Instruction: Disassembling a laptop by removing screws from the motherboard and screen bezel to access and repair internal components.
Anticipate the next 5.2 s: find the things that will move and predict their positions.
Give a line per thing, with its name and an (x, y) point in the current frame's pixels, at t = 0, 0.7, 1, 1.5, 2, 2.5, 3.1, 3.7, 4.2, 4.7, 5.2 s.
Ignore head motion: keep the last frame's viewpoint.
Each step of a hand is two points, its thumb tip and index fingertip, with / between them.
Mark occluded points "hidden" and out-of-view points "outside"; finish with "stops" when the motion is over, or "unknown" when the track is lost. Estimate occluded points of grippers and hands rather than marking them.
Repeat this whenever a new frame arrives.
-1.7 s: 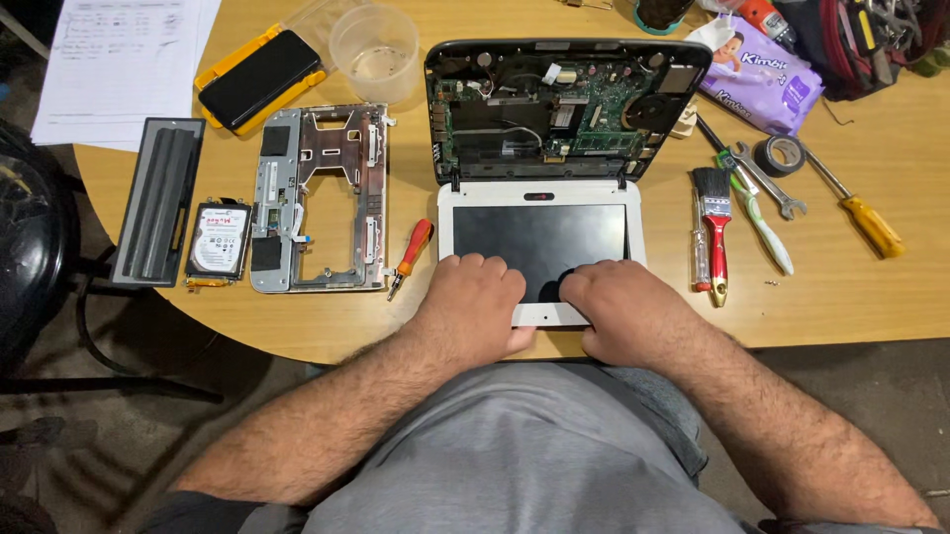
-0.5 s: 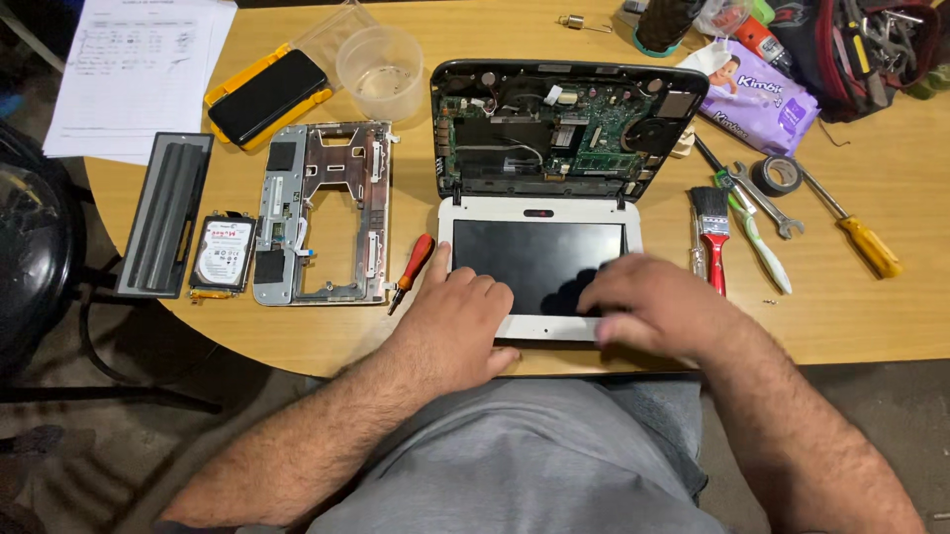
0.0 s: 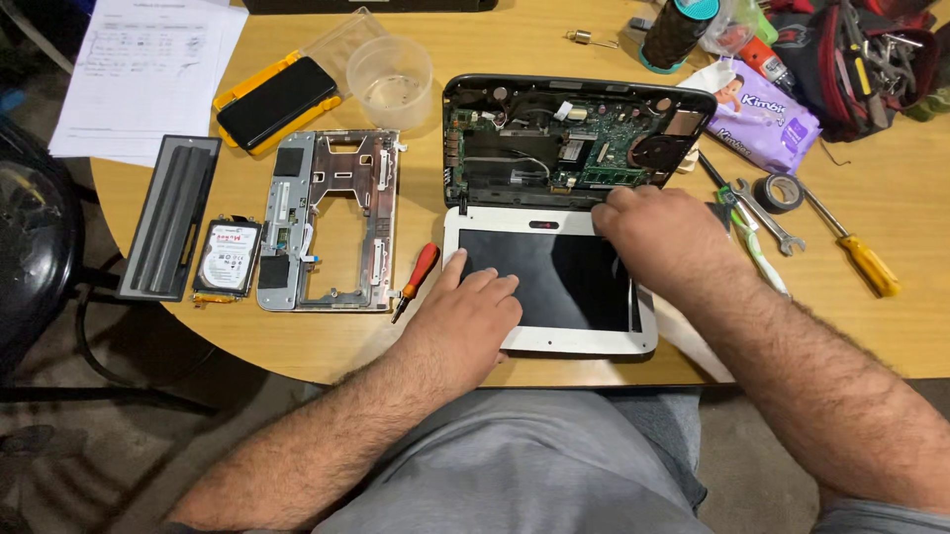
white plastic screen bezel: (549, 282) (552, 286) (557, 338) (453, 317) (321, 222) (315, 223) (331, 225) stops
red and orange screwdriver: (419, 276) (419, 276) (419, 276) (419, 276) (419, 276) (419, 276) (419, 276) (428, 242) (609, 397) (684, 342) (680, 339)
left hand: (498, 352)/(510, 311) (497, 359)/(513, 315) (506, 446)/(461, 388) (291, 352)/(300, 360) (225, 250)/(234, 229) (241, 254)/(241, 227) (428, 306)/(429, 268) (440, 260)/(436, 229) (621, 428)/(620, 381) (568, 361)/(567, 348) (564, 354)/(562, 344)
right hand: (617, 227)/(614, 225) (607, 230)/(610, 216) (639, 297)/(636, 258) (692, 414)/(640, 301) (682, 360)/(655, 331) (647, 335)/(653, 331) (645, 338)/(653, 339) (684, 343)/(681, 342) (639, 441)/(635, 406) (697, 354)/(699, 329) (690, 350)/(692, 330)

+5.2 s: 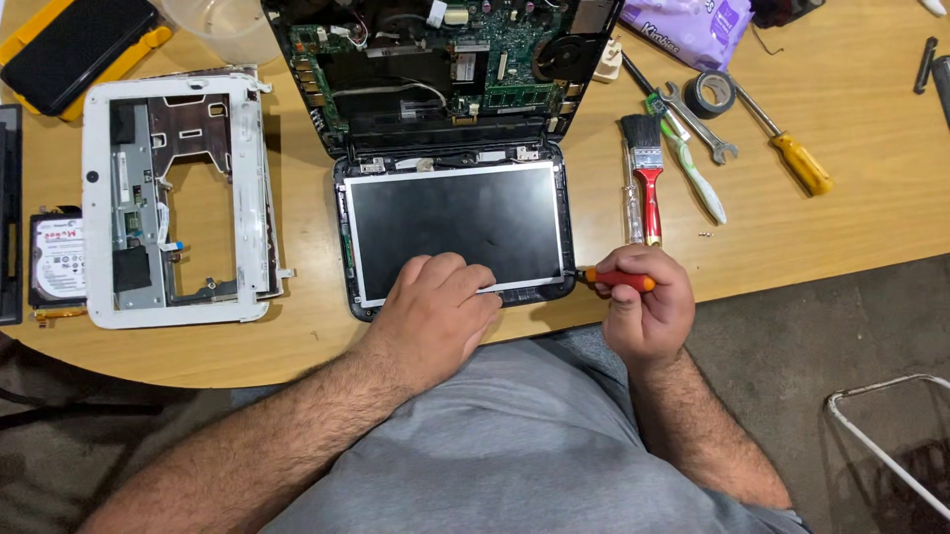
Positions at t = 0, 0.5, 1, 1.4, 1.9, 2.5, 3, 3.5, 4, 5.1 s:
red and orange screwdriver: (612, 277) (592, 272) (585, 270) (591, 270) (588, 267) (584, 263) (588, 264) (589, 265) (577, 237) (552, 208)
left hand: (494, 309)/(491, 298) (494, 310)/(493, 301) (495, 310)/(495, 299) (511, 312)/(504, 295) (600, 274)/(636, 202) (595, 280)/(627, 213) (598, 280)/(623, 216) (598, 284)/(619, 215) (591, 258)/(596, 222) (571, 219)/(559, 179)
right hand: (621, 290)/(623, 265) (570, 284)/(583, 242) (599, 275)/(591, 260) (627, 267)/(598, 260) (612, 262)/(589, 253) (611, 266)/(600, 264) (601, 264)/(587, 253) (600, 266)/(592, 264) (648, 262)/(651, 245) (588, 255)/(605, 258)

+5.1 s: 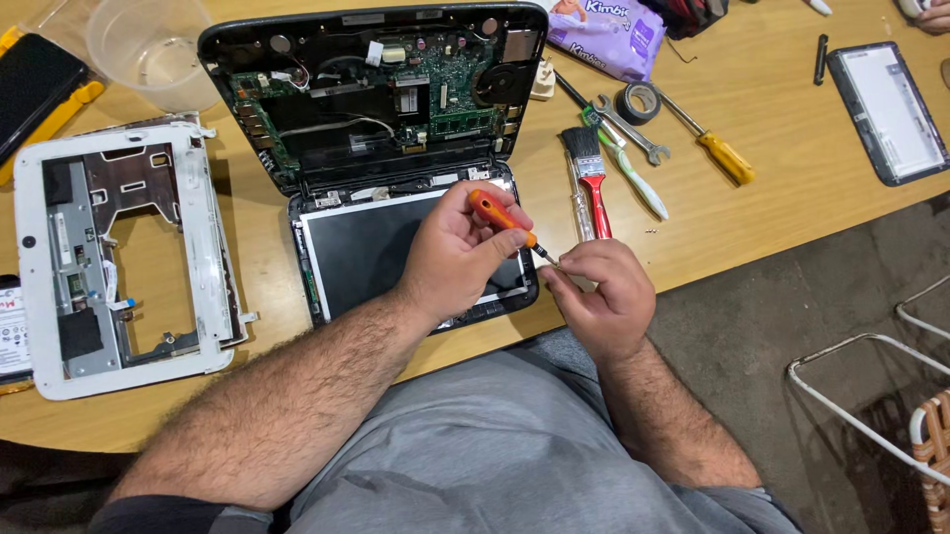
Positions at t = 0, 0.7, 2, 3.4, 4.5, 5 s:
red and orange screwdriver: (505, 223) (505, 221) (580, 325) (555, 298) stops
yellow-handled flat screwdriver: (707, 138) (707, 138) (707, 138) (735, 295) (719, 279) (724, 286)
left hand: (523, 232)/(507, 196) (523, 233)/(507, 195) (571, 323)/(600, 294) (540, 294)/(562, 282) (542, 298)/(566, 281) (544, 300)/(567, 285)
right hand: (543, 264)/(559, 265) (680, 241)/(689, 233) (605, 313)/(617, 304) (743, 315)/(730, 287) (734, 304)/(714, 279) (737, 305)/(715, 282)

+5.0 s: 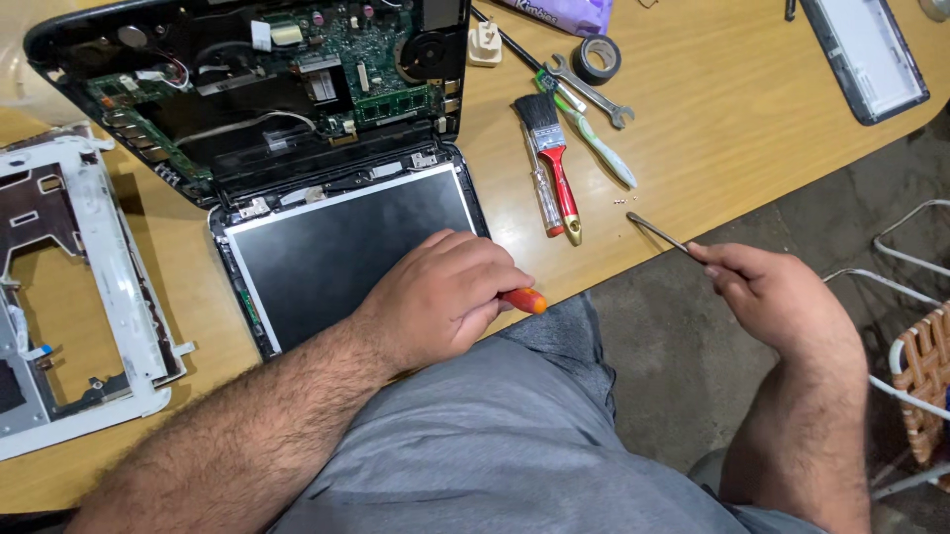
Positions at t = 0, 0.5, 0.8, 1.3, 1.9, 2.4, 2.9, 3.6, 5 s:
red and orange screwdriver: (520, 300) (520, 300) (540, 312) (516, 282) (496, 148) (494, 152) (476, 152) stops
yellow-handled flat screwdriver: (698, 257) (725, 158) (697, 101) stops
left hand: (506, 300)/(527, 283) (507, 299)/(530, 281) (509, 295)/(545, 283) (516, 296)/(517, 265) (432, 265)/(416, 203) (429, 265)/(414, 201) (430, 264)/(414, 205) (430, 267)/(413, 204) (493, 171)/(477, 115)
right hand: (713, 273)/(689, 251) (717, 176)/(720, 148) (695, 112)/(699, 95) (516, 314)/(525, 258) (493, 143)/(497, 123) (494, 149)/(500, 126) (479, 140)/(485, 114) (502, 144)/(484, 128) (464, 165)/(460, 133)

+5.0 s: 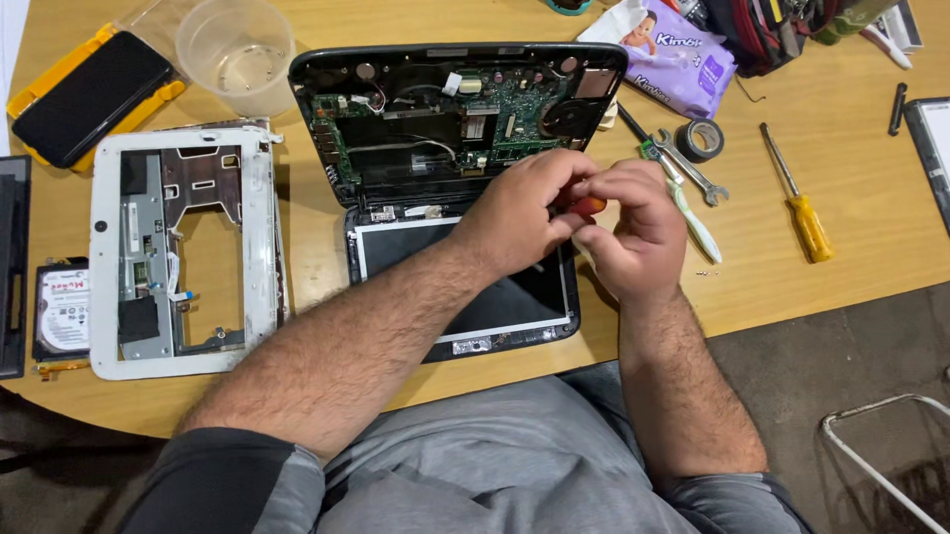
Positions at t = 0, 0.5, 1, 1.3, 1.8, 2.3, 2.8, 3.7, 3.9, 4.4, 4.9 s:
red and orange screwdriver: (585, 206) (585, 201) (567, 197) (566, 186) (574, 188) (558, 169) (565, 179) (571, 180) (574, 185) (593, 177) (597, 181)
left hand: (599, 222)/(597, 172) (590, 214)/(603, 160) (591, 219)/(596, 166) (583, 206)/(603, 147) (582, 206)/(604, 149) (570, 185)/(577, 141) (572, 196)/(575, 161) (576, 199)/(580, 166) (579, 207)/(581, 170) (581, 183)/(612, 140) (578, 185)/(612, 153)
right hand: (584, 213)/(584, 185) (601, 202)/(590, 183) (589, 214)/(585, 191) (605, 194)/(588, 181) (629, 196)/(627, 171) (607, 200)/(603, 180) (578, 214)/(574, 206) (567, 219)/(572, 212) (567, 212)/(576, 207) (562, 206)/(575, 202) (564, 204)/(573, 198)

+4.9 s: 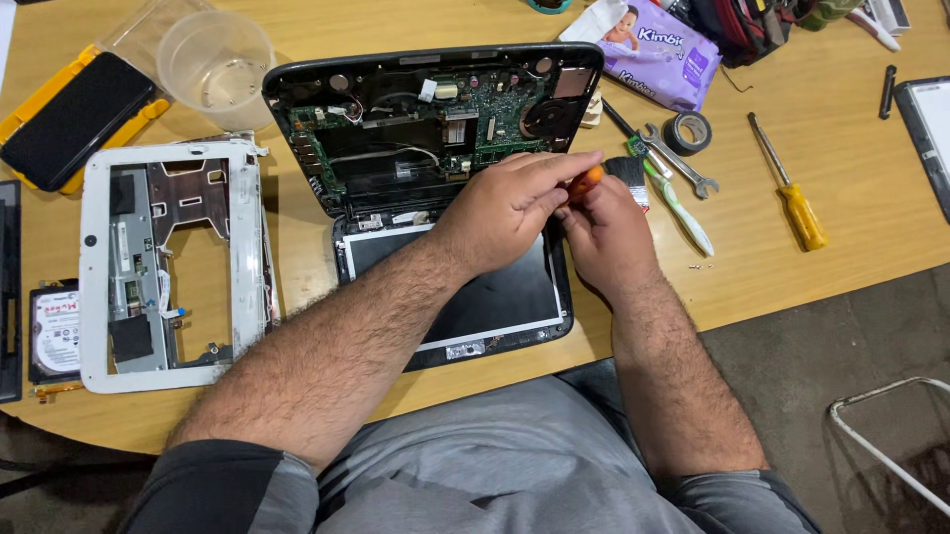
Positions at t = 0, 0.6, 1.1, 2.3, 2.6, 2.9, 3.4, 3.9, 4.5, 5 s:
red and orange screwdriver: (583, 182) (573, 182) (582, 191) (548, 170) (565, 180) (582, 206) (542, 273) stops
left hand: (565, 188)/(597, 154) (578, 197)/(590, 155) (581, 196)/(600, 159) (566, 167)/(540, 144) (580, 179)/(551, 153) (599, 207)/(572, 177) (542, 276)/(522, 247) (542, 282)/(524, 254) stops
right hand: (555, 206)/(564, 199) (552, 208)/(559, 198) (572, 208)/(563, 206) (613, 214)/(612, 209) (738, 258)/(738, 250) (717, 266)/(716, 253) (725, 274)/(732, 262) (720, 271)/(725, 263) (714, 271)/(720, 264) (713, 271)/(716, 264)

